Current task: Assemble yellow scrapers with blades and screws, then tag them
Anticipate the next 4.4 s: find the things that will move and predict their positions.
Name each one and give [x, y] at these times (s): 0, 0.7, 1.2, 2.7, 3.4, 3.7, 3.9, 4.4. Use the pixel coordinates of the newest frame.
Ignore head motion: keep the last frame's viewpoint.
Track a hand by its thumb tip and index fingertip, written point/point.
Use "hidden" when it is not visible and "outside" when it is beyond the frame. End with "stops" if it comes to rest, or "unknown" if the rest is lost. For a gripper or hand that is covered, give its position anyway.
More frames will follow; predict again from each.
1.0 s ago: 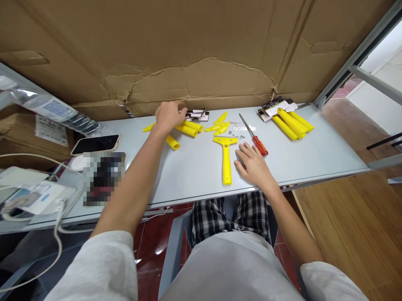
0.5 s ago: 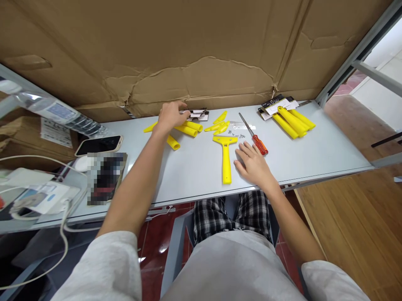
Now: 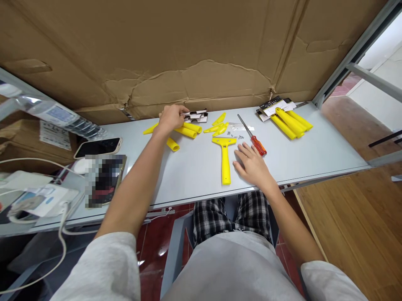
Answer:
black and white card tag: [192, 115] [207, 130] [225, 166] [234, 176] [225, 186] [235, 182] [233, 193] [228, 182]
left hand: [186, 117]/[189, 111] [187, 131]/[195, 129] [208, 179]/[218, 176] [227, 184]/[228, 174] [220, 186]/[218, 182] [213, 160]/[214, 161] [227, 164]/[221, 152] [226, 160]/[224, 141]
right hand: [235, 162]/[234, 153] [235, 161]/[233, 151] [245, 164]/[237, 161] [241, 182]/[244, 161] [235, 193]/[240, 193] [243, 193]/[247, 191] [244, 207]/[246, 204] [236, 189]/[249, 194]

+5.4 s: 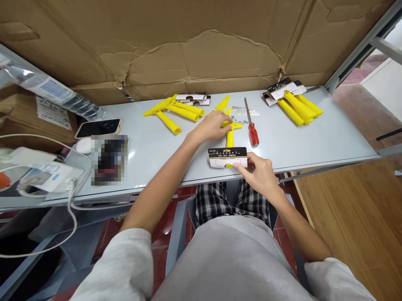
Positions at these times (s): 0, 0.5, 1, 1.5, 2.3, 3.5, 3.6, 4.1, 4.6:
yellow plastic scraper: [230, 140] [226, 143] [224, 147] [235, 163] [237, 161] [229, 160] [231, 157] stops
black and white card tag: [228, 157] [228, 158] [231, 160] [229, 150] [230, 144] [225, 141] [225, 140] [229, 137] [225, 137]
red-handled screwdriver: [251, 125] [251, 125] [251, 125] [251, 125] [251, 125] [251, 125] [251, 125] [251, 115] [250, 114]
left hand: [230, 127]/[232, 125] [227, 132]/[227, 128] [218, 133]/[216, 124] [221, 129]/[221, 132] [226, 155]/[230, 145] [219, 148]/[216, 145] [219, 148]/[216, 145] [221, 143]/[218, 138] [217, 151]/[212, 140]
right hand: [234, 164]/[244, 165] [235, 164]/[241, 162] [239, 161]/[242, 160] [238, 152]/[243, 154] [240, 169]/[241, 162] [232, 176]/[237, 170] [242, 156]/[245, 153] [256, 129]/[258, 124] [244, 144]/[243, 145]

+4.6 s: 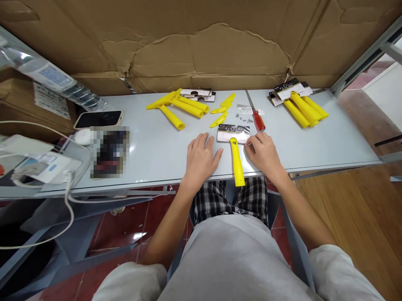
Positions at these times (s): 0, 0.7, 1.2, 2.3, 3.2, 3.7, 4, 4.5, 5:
yellow plastic scraper: [236, 154] [236, 154] [236, 154] [236, 154] [236, 154] [235, 149] [232, 145] stops
black and white card tag: [233, 134] [233, 134] [233, 134] [233, 134] [233, 134] [229, 131] [227, 127] stops
left hand: [220, 149]/[216, 137] [218, 147]/[214, 137] [216, 149]/[212, 136] [217, 149]/[212, 135] [220, 150]/[215, 134] [249, 176]/[248, 155] [237, 160]/[236, 142] [216, 149]/[212, 134] [214, 149]/[210, 136]
right hand: [249, 143]/[247, 144] [246, 146]/[246, 146] [249, 149]/[247, 139] [247, 152]/[249, 137] [245, 151]/[248, 137] [246, 151]/[248, 137] [244, 150]/[247, 137] [240, 146]/[245, 132] [234, 136]/[242, 129]

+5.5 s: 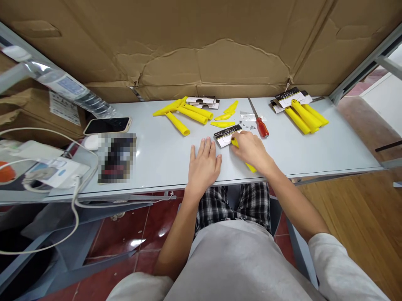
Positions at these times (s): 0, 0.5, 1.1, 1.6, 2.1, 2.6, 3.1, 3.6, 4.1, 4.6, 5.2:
yellow plastic scraper: [239, 149] [296, 141] [316, 107] [311, 101] [310, 109] [313, 113] stops
black and white card tag: [228, 135] [280, 118] [304, 87] [302, 89] [298, 97] [302, 97] stops
yellow plastic scraper: [175, 121] [175, 121] [175, 121] [175, 121] [175, 121] [174, 118] [171, 132] [168, 131] [236, 153] stops
yellow plastic scraper: [190, 114] [190, 114] [190, 114] [190, 114] [190, 114] [190, 114] [192, 120] [190, 124] stops
left hand: [219, 155]/[215, 142] [219, 156]/[214, 142] [219, 156]/[215, 142] [219, 156]/[215, 142] [220, 156]/[215, 143] [191, 132]/[190, 125] [182, 143]/[184, 141] [177, 143]/[176, 139] [244, 180]/[250, 180] [222, 146]/[222, 138] [223, 139]/[222, 134]
right hand: [236, 145]/[234, 141] [285, 128]/[285, 130] [312, 97]/[311, 89] [305, 101]/[307, 93] [300, 103]/[301, 97] [268, 103]/[265, 101] [264, 109]/[262, 109] [266, 110]/[262, 110] [264, 114]/[261, 113] [263, 126]/[261, 118] [267, 126]/[264, 120]

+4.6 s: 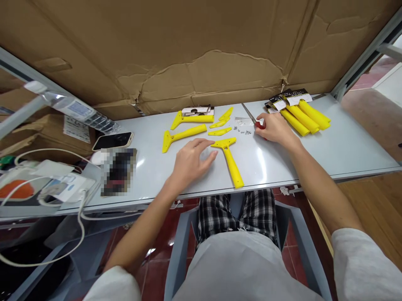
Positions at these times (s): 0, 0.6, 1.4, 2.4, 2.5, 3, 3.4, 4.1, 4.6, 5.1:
red-handled screwdriver: [256, 122] [259, 121] [245, 120] [263, 121] [263, 121] [247, 116] stops
thin metal scraper blade: hidden hidden hidden hidden hidden [244, 121] [244, 121] [249, 122] [247, 123] [238, 128]
left hand: [215, 154]/[215, 146] [217, 147]/[218, 142] [212, 143]/[214, 140] [211, 143]/[214, 140] [211, 140]/[214, 138] [189, 123]/[197, 123] [184, 123]/[190, 122] [192, 127]/[193, 126] [197, 129]/[198, 129] [207, 137]/[208, 134]
right hand: [259, 130]/[257, 122] [263, 129]/[260, 124] [235, 138]/[230, 129] [270, 121]/[269, 121] [266, 119]/[264, 117] [259, 118]/[255, 113] [260, 119]/[256, 113] [259, 127]/[257, 121] [258, 128]/[256, 126] [245, 130]/[248, 129]

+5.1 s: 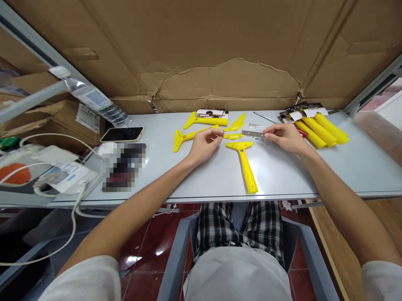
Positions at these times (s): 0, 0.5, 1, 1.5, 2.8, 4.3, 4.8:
thin metal scraper blade: [253, 133] [244, 139] [236, 139] [236, 134] [234, 140] [238, 139] [238, 142]
left hand: [223, 139]/[224, 136] [230, 145]/[232, 137] [225, 140]/[228, 139] [225, 137]/[223, 143] [240, 128]/[238, 114] [228, 144]/[230, 141] [228, 144]/[230, 146]
right hand: [262, 136]/[263, 135] [255, 141]/[255, 140] [244, 138]/[247, 136] [246, 133]/[248, 137] [243, 132]/[242, 123] [248, 139]/[247, 140] [246, 146]/[246, 144]

